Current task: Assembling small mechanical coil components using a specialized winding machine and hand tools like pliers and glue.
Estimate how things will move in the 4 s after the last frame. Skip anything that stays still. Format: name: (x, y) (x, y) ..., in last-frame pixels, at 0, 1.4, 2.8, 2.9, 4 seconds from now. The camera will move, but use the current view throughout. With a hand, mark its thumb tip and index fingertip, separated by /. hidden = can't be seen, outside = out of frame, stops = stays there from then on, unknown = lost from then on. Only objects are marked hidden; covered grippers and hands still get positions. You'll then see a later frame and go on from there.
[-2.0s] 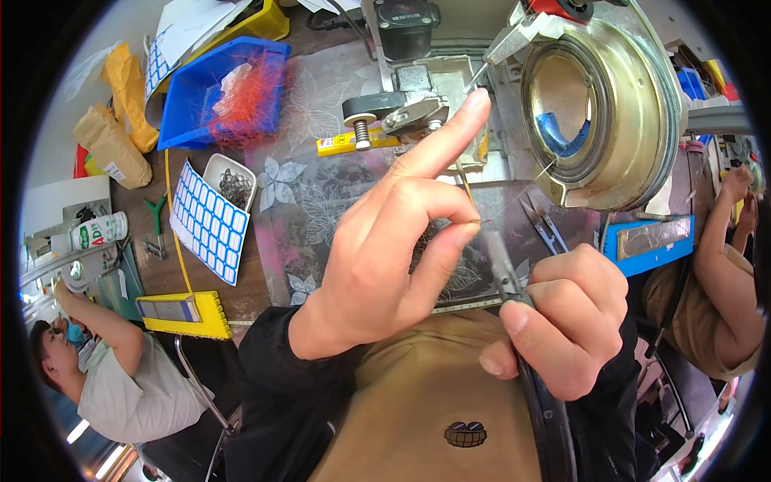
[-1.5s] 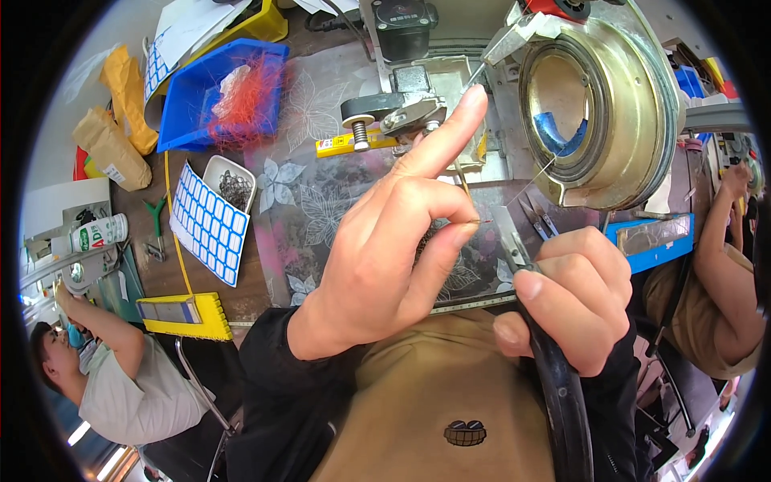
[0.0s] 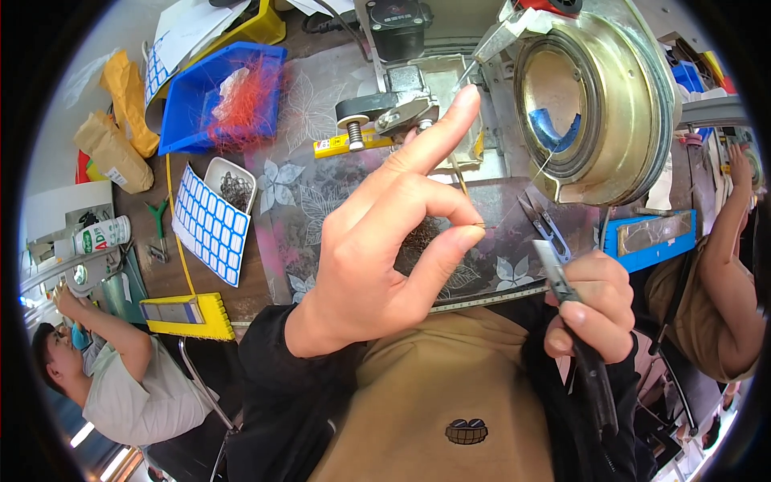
black-handled knife: (581, 337) (506, 243) stops
small metal hook with thin line: (487, 227) (537, 112) (693, 326) (693, 325) hidden
left hand: (469, 225)/(459, 214) (508, 116)/(521, 86) (562, 277)/(592, 292) (577, 313)/(605, 331) (558, 303)/(611, 278)
right hand: (521, 334)/(562, 305) (590, 151)/(587, 130) (696, 332)/(693, 333) (696, 325)/(693, 328) (692, 361)/(692, 360)

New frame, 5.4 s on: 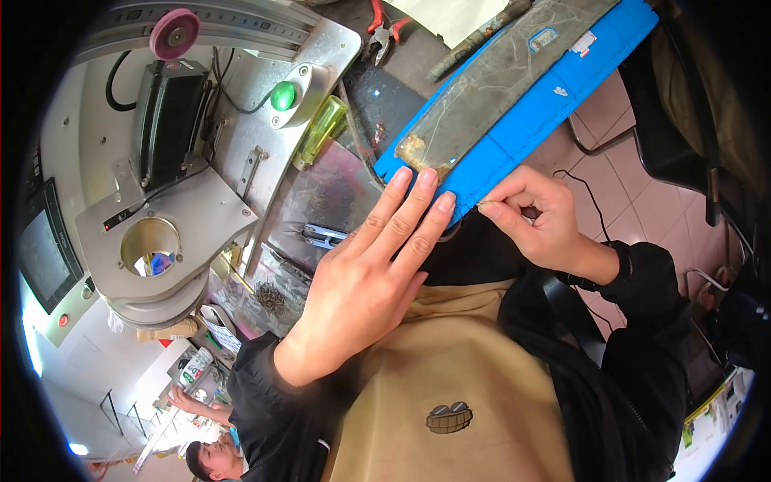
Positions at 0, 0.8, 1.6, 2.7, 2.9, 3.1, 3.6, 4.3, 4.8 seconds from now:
small metal hook: hidden hidden hidden (286, 324) (271, 336) (249, 327) (210, 307) (179, 274) (180, 274)
right hand: (485, 207)/(489, 203) (564, 195)/(577, 193) (337, 309)/(299, 303) (312, 323)/(301, 309) (278, 335)/(286, 330) (248, 333)/(262, 335) (208, 314)/(227, 316) (181, 279)/(195, 283) (180, 277)/(196, 282)

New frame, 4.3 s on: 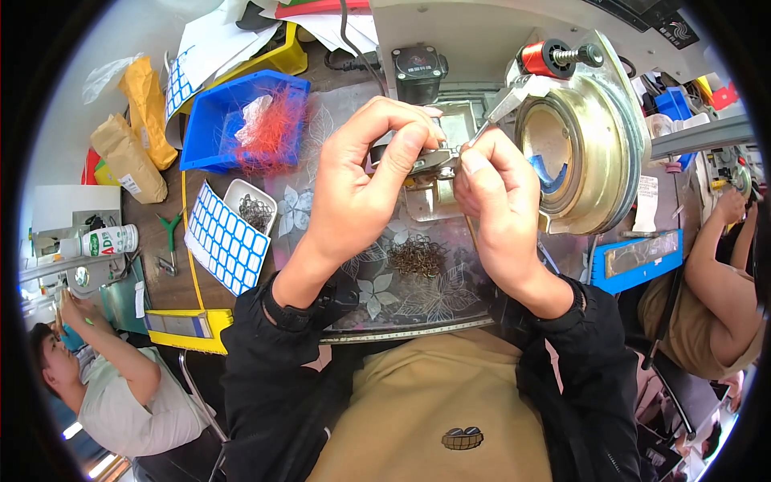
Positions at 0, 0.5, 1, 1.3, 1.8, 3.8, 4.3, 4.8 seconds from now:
left hand: (426, 134)/(431, 140) (335, 118)/(397, 106) (411, 205)/(401, 117) (396, 182)/(410, 150) (415, 211)/(401, 106) (370, 176)/(365, 123) (361, 165)/(366, 111) (344, 173)/(344, 129)

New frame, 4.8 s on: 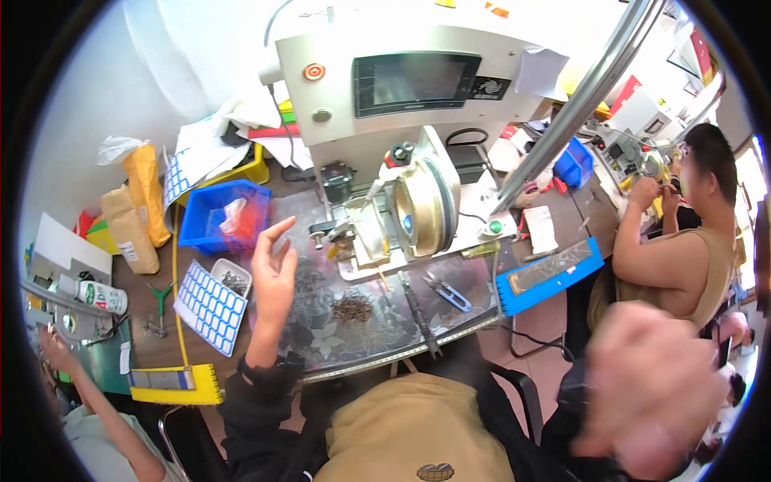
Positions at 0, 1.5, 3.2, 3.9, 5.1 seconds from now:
left hand: (294, 250)/(292, 219) (293, 269)/(287, 241) (295, 255)/(296, 235) (294, 259)/(294, 243) (294, 261)/(295, 249)

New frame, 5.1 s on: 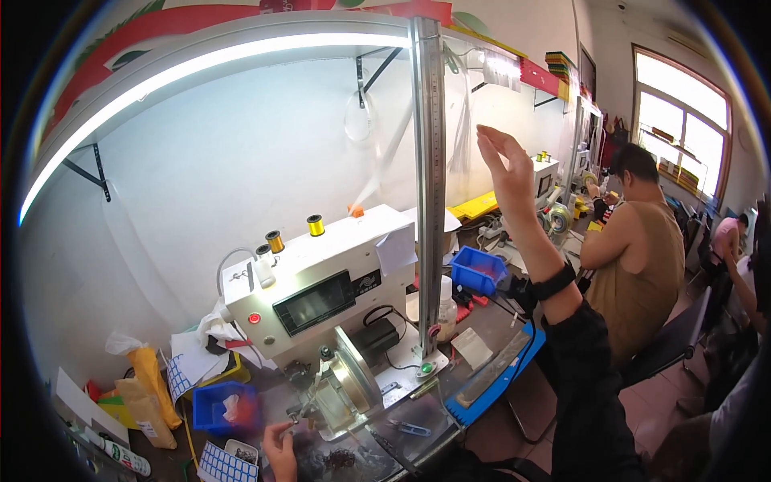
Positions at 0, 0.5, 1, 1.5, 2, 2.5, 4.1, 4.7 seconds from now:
left hand: (289, 434)/(288, 426) (287, 436)/(287, 429) (277, 435)/(273, 427) outside outside (292, 463)/(296, 465) (308, 422)/(308, 413) (334, 409)/(330, 390)
right hand: (480, 140)/(480, 130) (484, 135)/(480, 132) (476, 246)/(469, 237) outside (387, 465)/(396, 455) (453, 428)/(463, 424) (416, 356)/(417, 355) (376, 378)/(366, 371)

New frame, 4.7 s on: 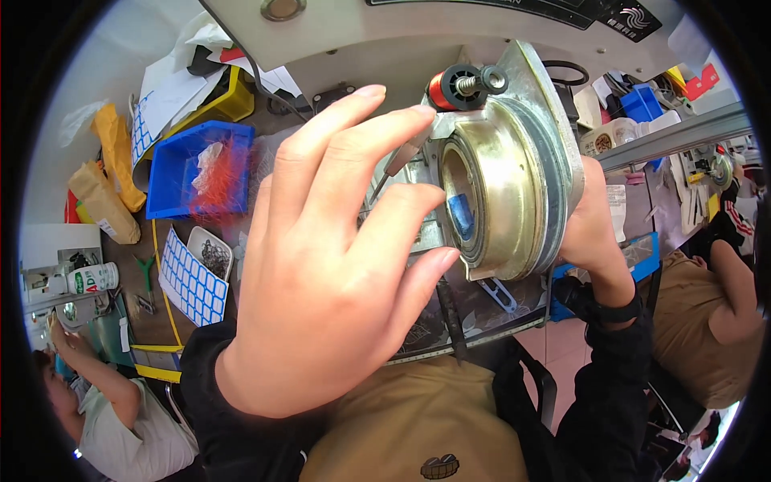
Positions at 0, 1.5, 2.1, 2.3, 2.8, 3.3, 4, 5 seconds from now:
left hand: (410, 252)/(425, 207) (285, 229)/(288, 221) (284, 240)/(293, 231) (282, 246)/(288, 236) (278, 225)/(290, 209) (321, 205)/(354, 181) (333, 216)/(342, 205) (312, 289)/(335, 270)
right hand: (509, 195)/(497, 171) (551, 202)/(557, 192) (640, 172)/(639, 195) (642, 174)/(642, 196) (604, 197)/(599, 202) (576, 255)/(604, 273) (437, 349)/(455, 341) (357, 235)/(359, 250)

